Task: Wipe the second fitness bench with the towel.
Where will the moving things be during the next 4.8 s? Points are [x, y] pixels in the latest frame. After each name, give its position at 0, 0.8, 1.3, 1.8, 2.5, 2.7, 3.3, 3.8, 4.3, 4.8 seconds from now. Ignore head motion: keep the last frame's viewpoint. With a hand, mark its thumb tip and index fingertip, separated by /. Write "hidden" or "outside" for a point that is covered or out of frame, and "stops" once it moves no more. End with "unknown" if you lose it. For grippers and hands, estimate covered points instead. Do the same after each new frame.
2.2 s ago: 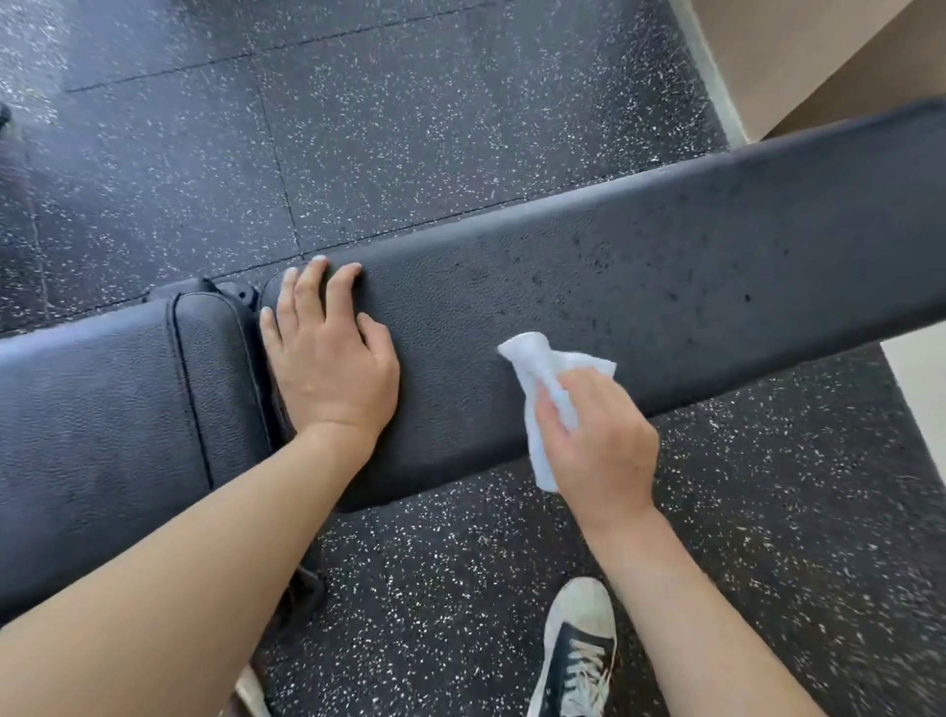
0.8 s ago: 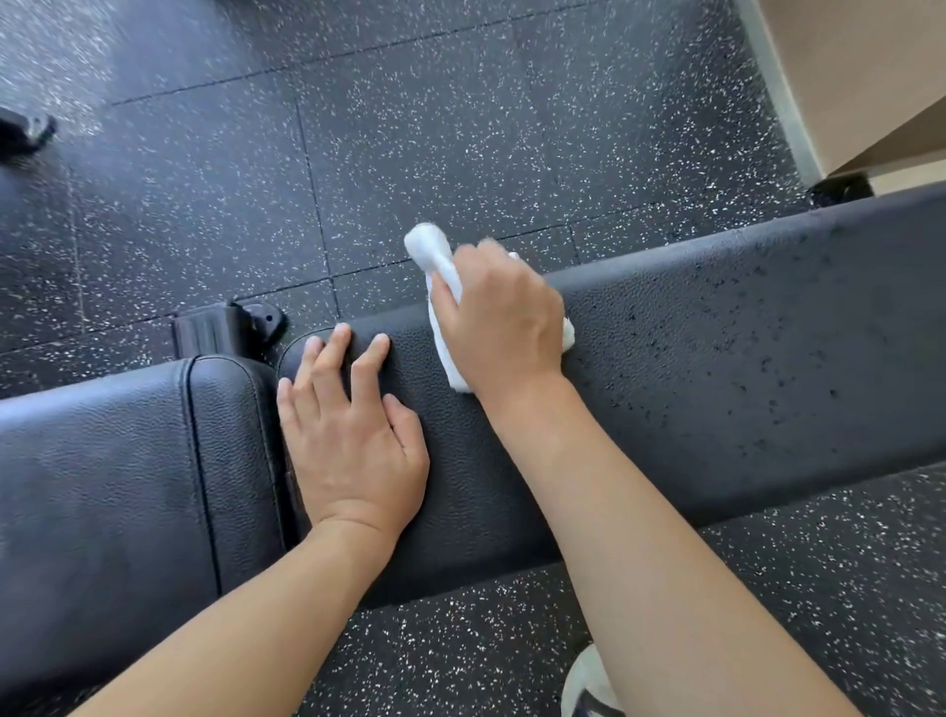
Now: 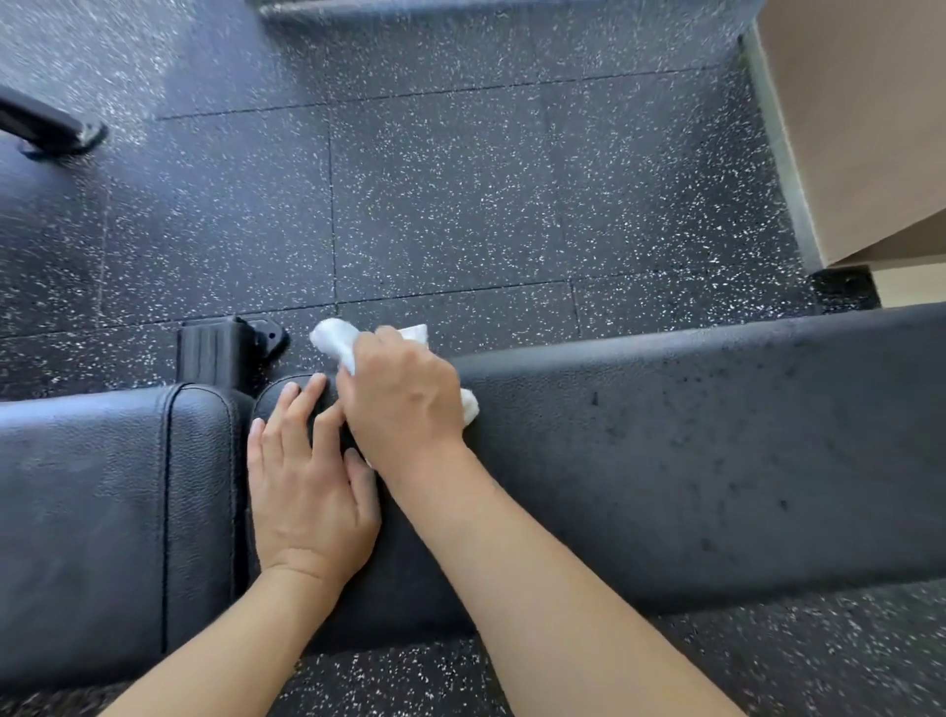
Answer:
small white towel: [367, 352] [364, 378] [393, 461] [571, 388] [552, 382] [535, 345] [529, 370] [563, 544] [575, 551] [563, 478]
left hand: [351, 452]/[335, 403] [347, 451]/[332, 400] [355, 471]/[352, 415] [444, 483]/[441, 415] stops
right hand: [357, 368]/[371, 371] [365, 370]/[389, 383] [381, 499]/[381, 468] [568, 384]/[583, 396] [545, 380]/[565, 392] [530, 329]/[550, 347] [515, 351]/[551, 378] [568, 532]/[596, 560] [558, 575]/[564, 555] [539, 516]/[570, 431]

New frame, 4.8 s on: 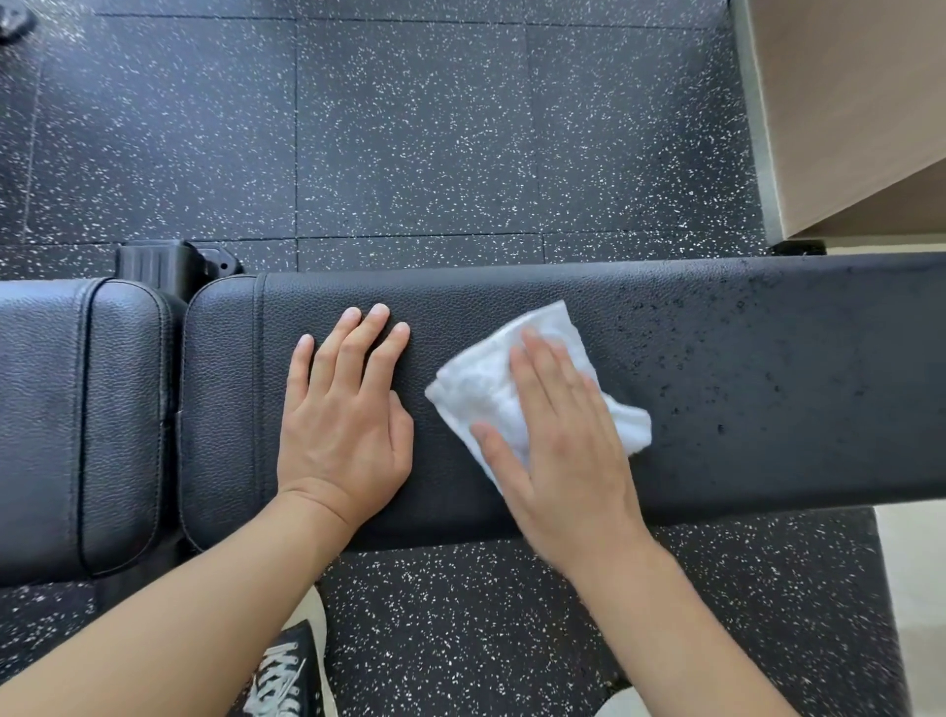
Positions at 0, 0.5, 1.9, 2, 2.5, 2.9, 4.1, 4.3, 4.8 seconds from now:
small white towel: [511, 387] [528, 413] [488, 382] [479, 358] [490, 385] [543, 421] [535, 441] [616, 388] [609, 428]
left hand: [389, 394]/[390, 324] [388, 392]/[391, 323] [388, 394]/[391, 326] [388, 394]/[391, 326] [390, 394]/[391, 325] [388, 393]/[390, 324] [392, 396]/[391, 331] [400, 387]/[401, 324] [534, 361]/[536, 306]
right hand: [485, 421]/[523, 344] [504, 414]/[534, 398] [463, 373]/[495, 364] [453, 337]/[495, 343] [477, 363]/[508, 364] [526, 424]/[546, 402] [528, 411]/[563, 430] [624, 363]/[651, 383] [603, 432]/[627, 413]

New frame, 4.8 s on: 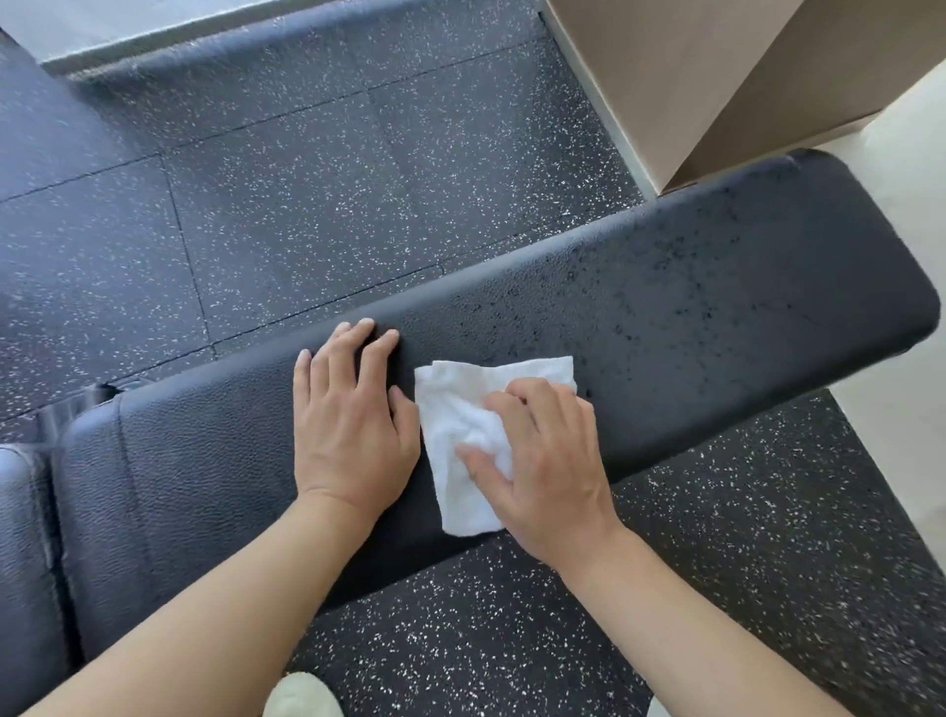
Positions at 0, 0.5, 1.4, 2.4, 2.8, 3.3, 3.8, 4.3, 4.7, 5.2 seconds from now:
small white towel: [479, 429] [533, 466] [475, 319] [499, 250] [504, 250] [488, 325] [563, 395] [597, 405] [496, 475] [577, 450]
left hand: [391, 390]/[383, 339] [393, 390]/[383, 338] [393, 393]/[384, 340] [394, 392]/[384, 342] [394, 392]/[385, 339] [393, 392]/[383, 340] [394, 391]/[383, 339] [409, 407]/[407, 345] [430, 411]/[449, 364] [536, 323]/[527, 268]
right hand: [471, 435]/[495, 408] [522, 443]/[549, 445] [474, 296]/[502, 306] [499, 223]/[527, 241] [506, 220]/[533, 241] [488, 303]/[514, 318] [561, 368]/[586, 380] [600, 386]/[627, 399] [489, 456]/[518, 460] [574, 426]/[597, 439]

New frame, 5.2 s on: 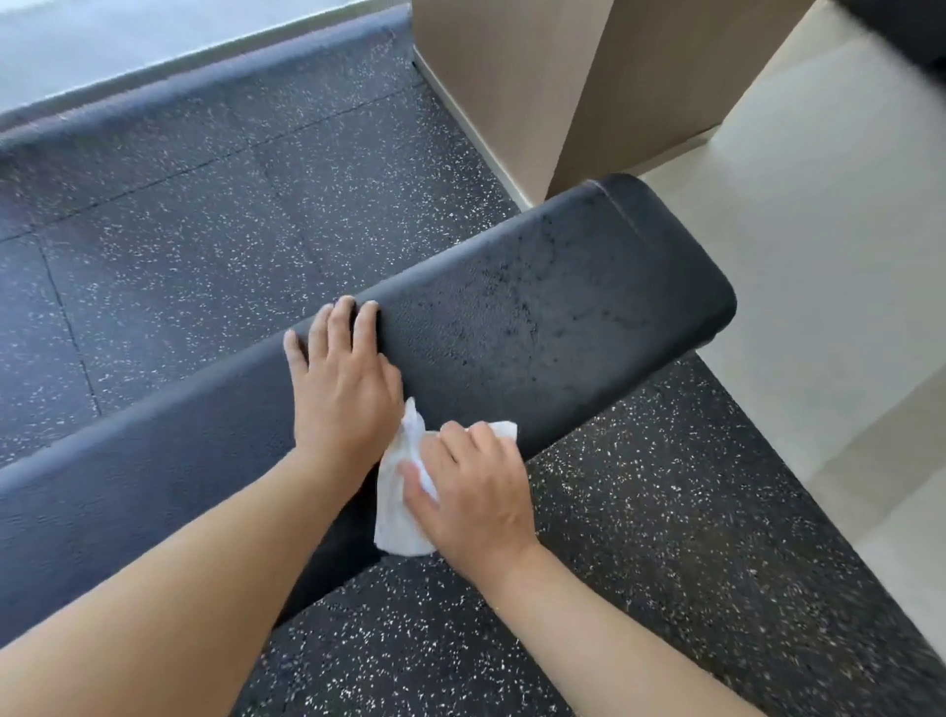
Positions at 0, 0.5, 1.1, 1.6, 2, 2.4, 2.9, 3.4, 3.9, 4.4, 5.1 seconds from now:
small white towel: [420, 476] [436, 377] [434, 348] [439, 373] [390, 285] [481, 393] [389, 279] [535, 231] [526, 310] [425, 365] [537, 381]
left hand: [376, 360]/[363, 310] [376, 359]/[361, 309] [375, 359]/[361, 311] [376, 360]/[361, 310] [377, 361]/[359, 319] [376, 361]/[361, 311] [377, 360]/[360, 328] [380, 359]/[362, 310] [380, 360]/[358, 315] [373, 358]/[361, 313] [506, 281]/[502, 239]
right hand: [414, 453]/[440, 462] [436, 356]/[458, 376] [432, 327]/[453, 342] [438, 347]/[460, 361] [392, 264]/[409, 268] [476, 367]/[497, 382] [390, 255]/[406, 249] [537, 210]/[556, 229] [522, 289]/[540, 296] [420, 348]/[441, 368] [530, 355]/[547, 351]

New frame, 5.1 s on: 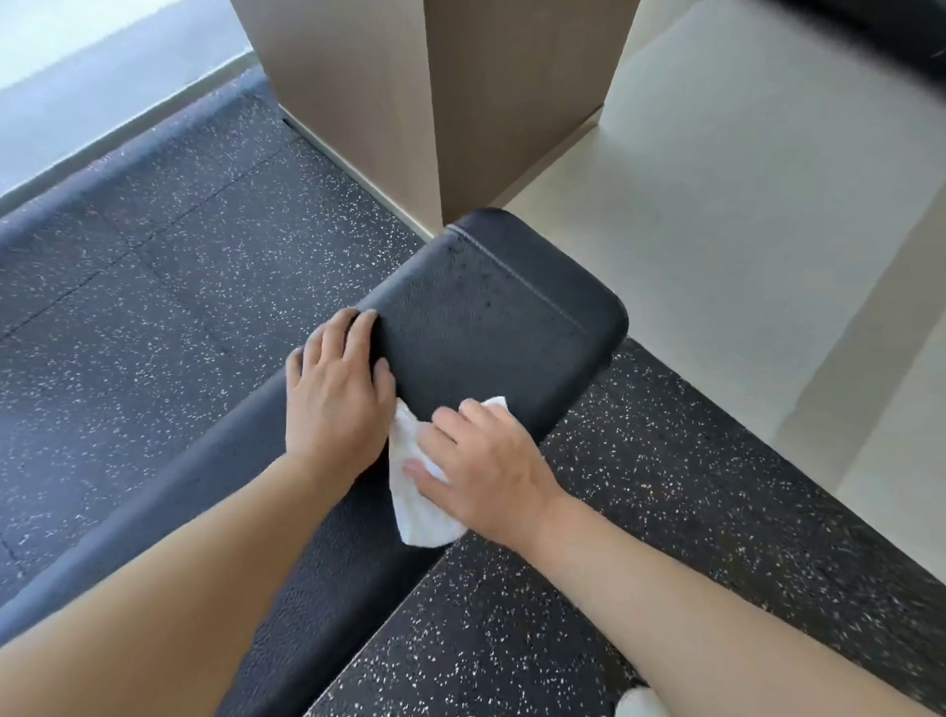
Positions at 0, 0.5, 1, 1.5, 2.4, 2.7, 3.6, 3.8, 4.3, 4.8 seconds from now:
small white towel: [427, 470] [412, 261] [544, 352] [465, 218] [444, 260] [381, 265] [314, 333] [346, 303] [321, 317] [301, 344]
left hand: [377, 363]/[365, 318] [374, 351]/[347, 317] [376, 359]/[344, 321] [375, 357]/[345, 319] [376, 357]/[348, 322] [366, 368]/[345, 322] [281, 387]/[279, 382] [282, 388]/[280, 384] [281, 388]/[281, 386] [263, 390]/[270, 385]
right hand: [413, 445]/[432, 433] [416, 239]/[431, 239] [527, 337]/[543, 334] [455, 203]/[479, 209] [440, 245]/[461, 248] [384, 250]/[402, 259] [315, 303]/[338, 314] [346, 285]/[368, 283] [305, 313]/[340, 311] [292, 331]/[323, 325]

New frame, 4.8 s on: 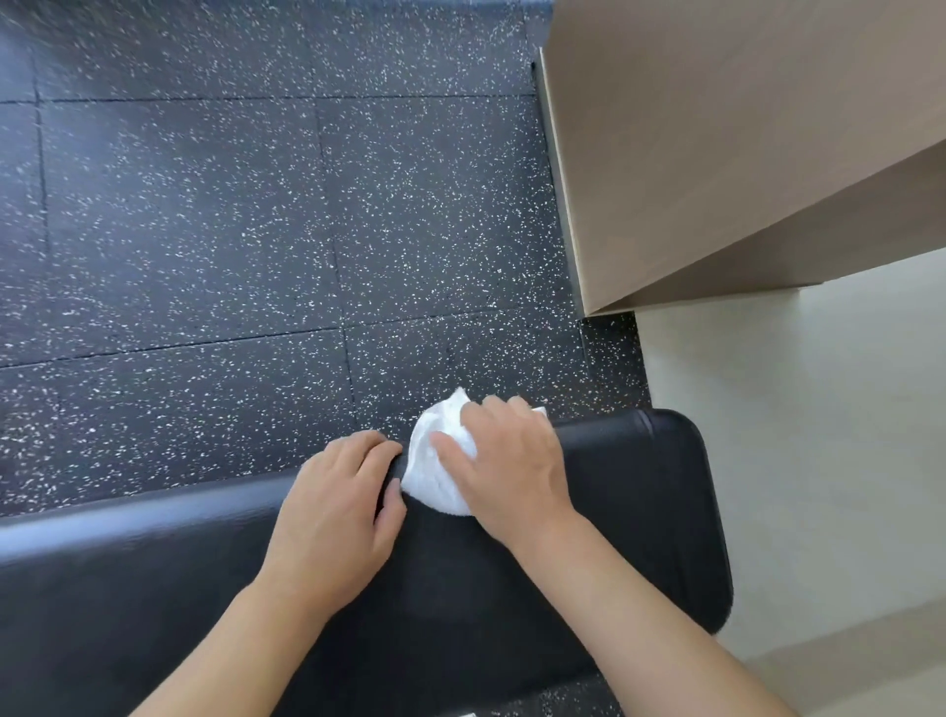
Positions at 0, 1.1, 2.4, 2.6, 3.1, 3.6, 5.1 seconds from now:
small white towel: [446, 451] [425, 442] outside [19, 516] outside [10, 626] [567, 685]
left hand: [389, 482]/[391, 455] [114, 565]/[99, 498] outside outside outside outside [551, 619]/[601, 589]
right hand: [446, 431]/[476, 447] [423, 423]/[448, 437] outside outside/[61, 507] outside [3, 615]/[52, 620] [578, 690]/[573, 693]

